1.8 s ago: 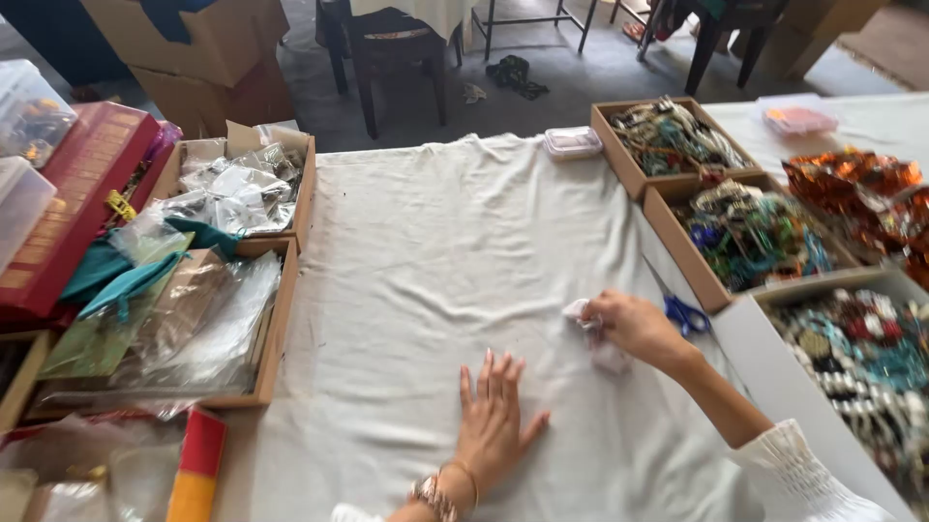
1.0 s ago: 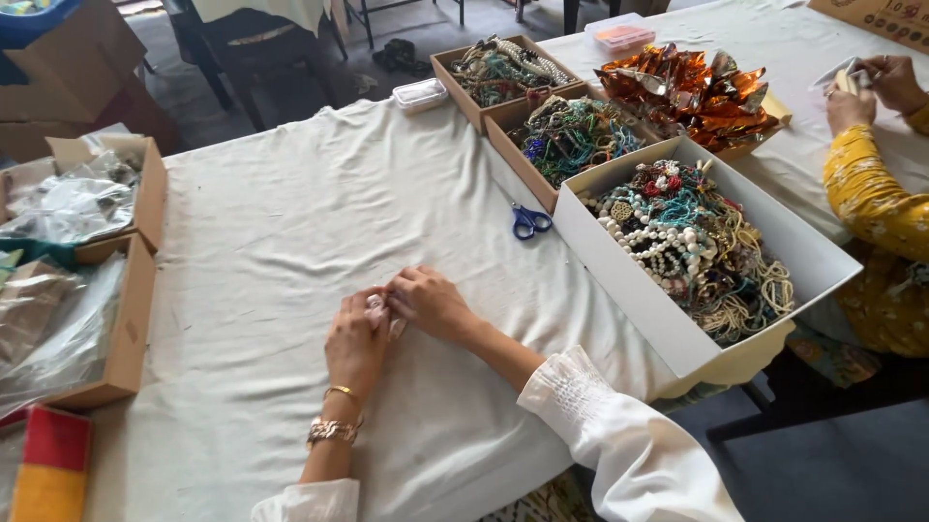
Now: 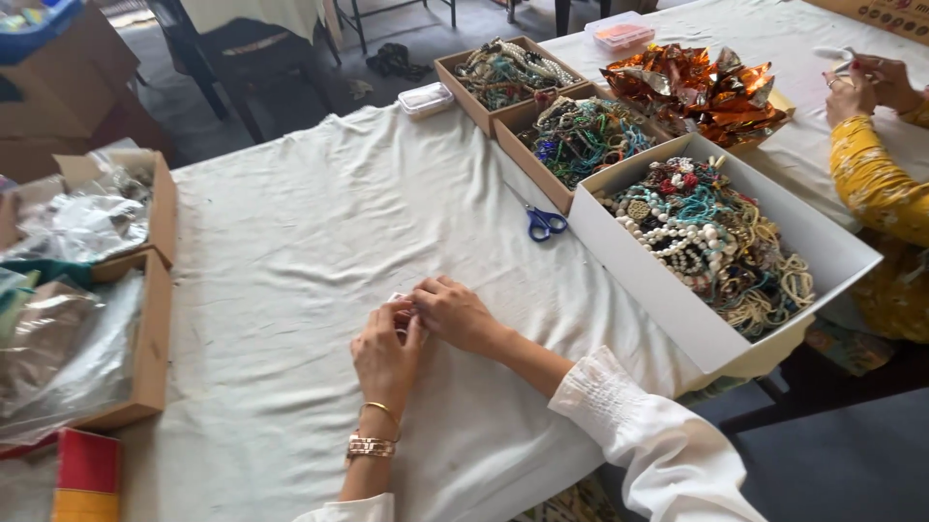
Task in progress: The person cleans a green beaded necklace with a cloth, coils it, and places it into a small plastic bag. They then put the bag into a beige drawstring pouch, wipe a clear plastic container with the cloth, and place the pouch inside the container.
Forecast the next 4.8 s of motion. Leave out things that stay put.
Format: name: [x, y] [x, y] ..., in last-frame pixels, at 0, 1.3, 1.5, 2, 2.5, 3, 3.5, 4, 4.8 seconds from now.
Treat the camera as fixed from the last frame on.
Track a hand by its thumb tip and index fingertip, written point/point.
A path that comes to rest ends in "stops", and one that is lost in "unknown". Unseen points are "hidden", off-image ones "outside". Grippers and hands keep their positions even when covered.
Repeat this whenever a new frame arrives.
turquoise beaded necklace: [700, 204] [700, 204] [691, 207] [686, 205] [701, 180] [687, 182] [780, 110] [728, 150] [658, 204]
left hand: [417, 318]/[405, 307] [424, 322]/[416, 317] [425, 324]/[417, 319] [427, 321]/[419, 320] [431, 322]/[420, 320] [431, 316]/[421, 311] stops
right hand: [419, 315]/[412, 302] [678, 170]/[698, 165] [686, 194]/[697, 187] [697, 177]/[701, 175] [739, 112]/[745, 119] [693, 135]/[697, 139] [839, 26]/[836, 27] unknown

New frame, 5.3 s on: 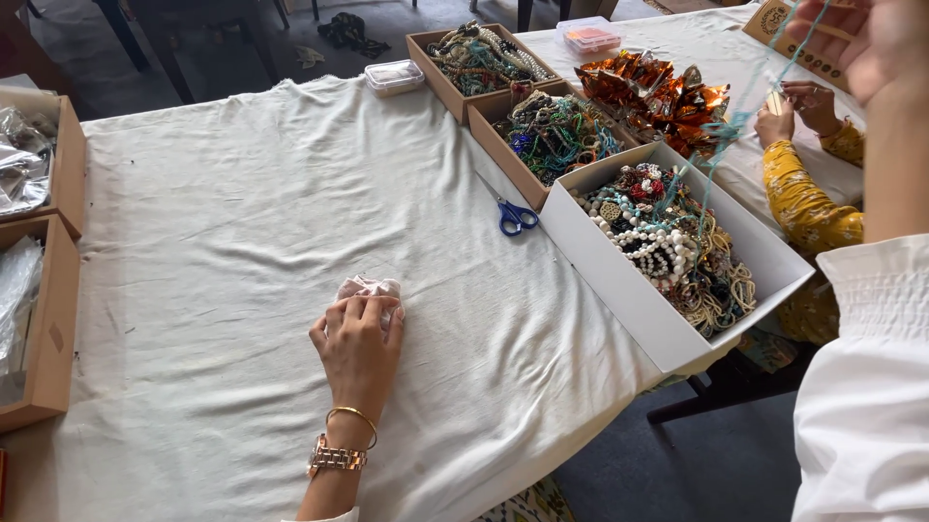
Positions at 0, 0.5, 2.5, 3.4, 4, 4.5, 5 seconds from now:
pale pink cloth: [369, 294] [366, 291] [371, 295] [341, 348] stops
green beaded necklace: hidden hidden [579, 46] [393, 260] [348, 227] [399, 256] [352, 272]
turquoise beaded necklace: [726, 133] [722, 116] [647, 236] stops
left hand: [402, 311]/[389, 305] [401, 309]/[389, 304] [407, 310]/[396, 306] [379, 286]/[360, 257] [246, 203]/[258, 200] [350, 222]/[351, 197] [342, 217]/[340, 196]
right hand: outside/[827, 5] outside/[847, 17] outside [398, 236]/[370, 212] [427, 222]/[402, 202] [386, 210]/[370, 178] [350, 200]/[330, 183]

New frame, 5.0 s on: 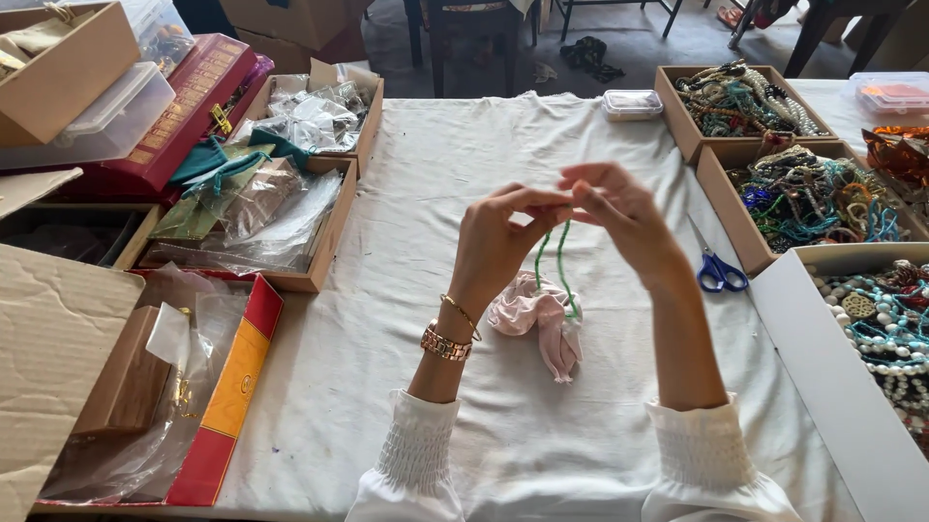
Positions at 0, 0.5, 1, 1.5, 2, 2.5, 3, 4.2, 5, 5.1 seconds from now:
pale pink cloth: [540, 316] [540, 316] [540, 316] [540, 316] [540, 316] [533, 313] [633, 281] [628, 279] [514, 298] [506, 304]
green beaded necklace: [555, 261] [544, 209] [490, 240] [553, 266] [484, 222] [386, 225] [531, 255] [566, 295] [573, 279] [570, 285]
left hand: [565, 213]/[569, 195] [469, 192]/[468, 183] [481, 214]/[479, 207] [507, 207]/[504, 191] [427, 208]/[427, 200] [388, 206]/[386, 201] [541, 202]/[542, 197] [521, 338]/[509, 327] [503, 317]/[493, 315] [501, 318]/[491, 315]
right hand: [573, 201]/[558, 185] [605, 223]/[590, 210] [612, 247]/[617, 226] [536, 218]/[514, 213] [554, 239]/[539, 229] [500, 340]/[487, 289] [612, 279]/[606, 270] [614, 270]/[609, 257] [547, 314]/[530, 301] [542, 320]/[524, 310]

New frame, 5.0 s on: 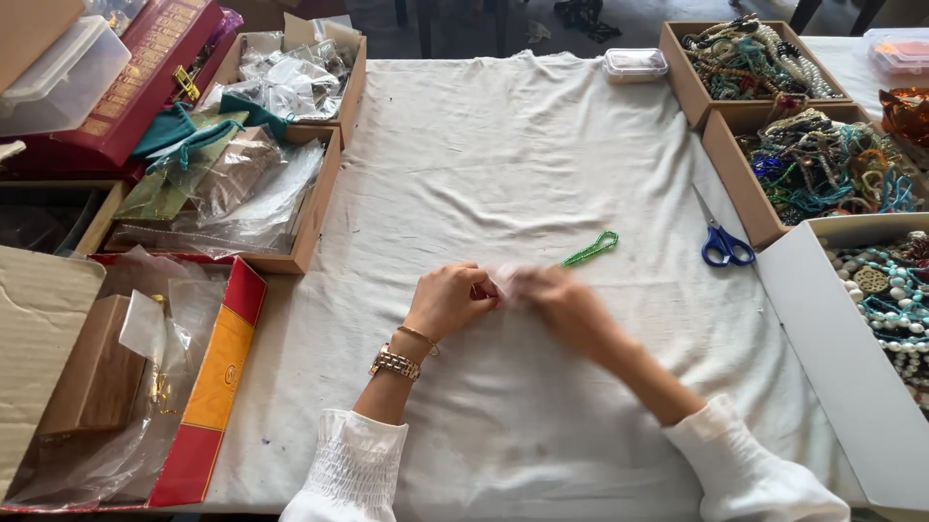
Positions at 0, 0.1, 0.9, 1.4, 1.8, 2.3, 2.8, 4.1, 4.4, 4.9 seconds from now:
pale pink cloth: [511, 284] [503, 290] [624, 270] [605, 254] [593, 249] [531, 280] [555, 297] [619, 270] [613, 260] [605, 259]
green beaded necklace: [572, 260] [569, 266] [556, 276] [547, 267] [541, 272] [565, 264] [569, 271] [553, 286] stops
left hand: [499, 300]/[489, 298] [497, 301]/[487, 298] [502, 305]/[487, 299] [503, 296]/[483, 289] [495, 294]/[481, 296] [498, 295]/[484, 296] [496, 294]/[485, 294] [514, 262]/[536, 229] [546, 274]/[562, 243] [519, 303]/[527, 283]
right hand: [545, 296]/[527, 283] [539, 303]/[521, 292] [617, 263]/[618, 239] [592, 243]/[593, 225] [611, 266]/[580, 247] [563, 296]/[525, 277] [549, 302]/[512, 282] [608, 256]/[603, 244] [603, 258]/[602, 246] [598, 255]/[597, 243]

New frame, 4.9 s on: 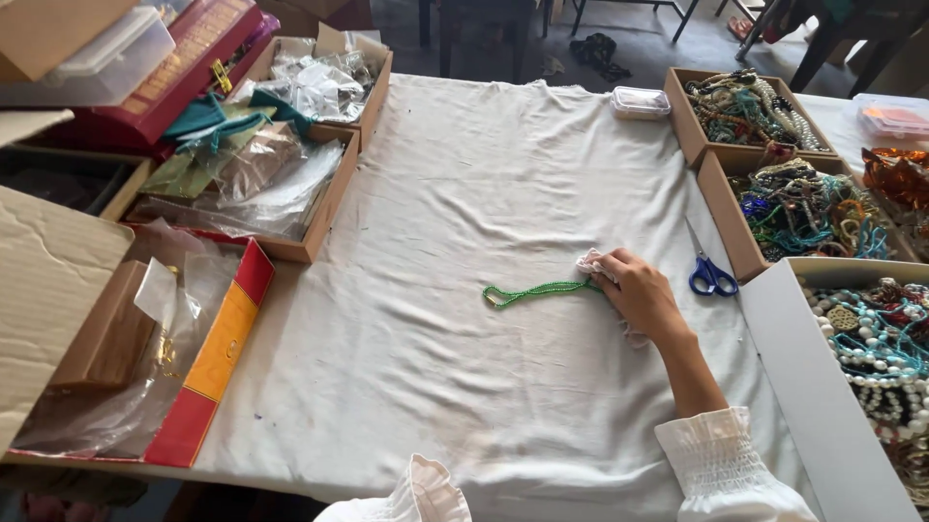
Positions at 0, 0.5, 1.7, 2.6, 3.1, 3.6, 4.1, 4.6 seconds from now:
pale pink cloth: [602, 277] [606, 277] [571, 297] [615, 283] [572, 281] [558, 297] [561, 299] [577, 286]
green beaded necklace: [537, 291] [537, 291] [510, 269] [554, 282] [536, 290] [584, 275] [583, 280] [537, 289]
left hand: [517, 309]/[526, 291] [584, 350]/[589, 337] [476, 242]/[476, 237] [514, 300]/[506, 290] [505, 303]/[499, 303] [504, 304]/[494, 302] stops
right hand: [595, 273]/[596, 262] [596, 276]/[595, 263] [545, 315]/[548, 300] [596, 261]/[610, 245] [572, 297]/[551, 285] [548, 312]/[522, 291] [541, 307]/[524, 293] [562, 294]/[544, 275]

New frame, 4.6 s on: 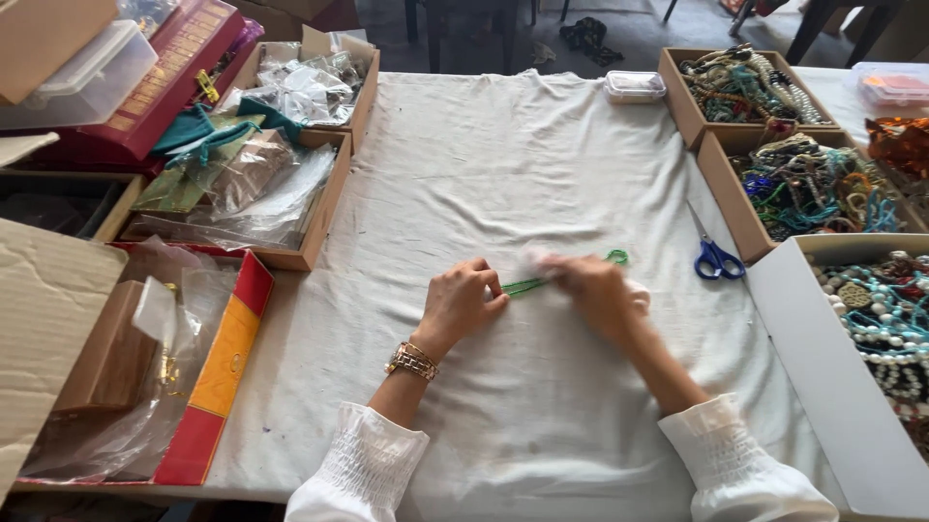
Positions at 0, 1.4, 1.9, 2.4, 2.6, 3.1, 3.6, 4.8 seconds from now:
pale pink cloth: [581, 276] [543, 285] [685, 241] [701, 242] [701, 242] [685, 243] [596, 274] [566, 265]
green beaded necklace: [540, 281] [593, 267] [565, 276] [554, 282] [553, 282] [566, 284] [544, 280] [525, 274]
left hand: [506, 297]/[494, 298] [506, 300]/[493, 298] [506, 301]/[493, 301] [503, 296]/[496, 290] [503, 295]/[503, 281] [506, 295]/[487, 289] [502, 293]/[487, 290] [505, 294]/[494, 278]
right hand: [566, 284]/[547, 267] [546, 306]/[529, 295] [668, 239]/[671, 215] [601, 282]/[594, 271] [604, 278]/[598, 270] [675, 260]/[671, 239] [605, 293]/[584, 272] [568, 275]/[559, 246]

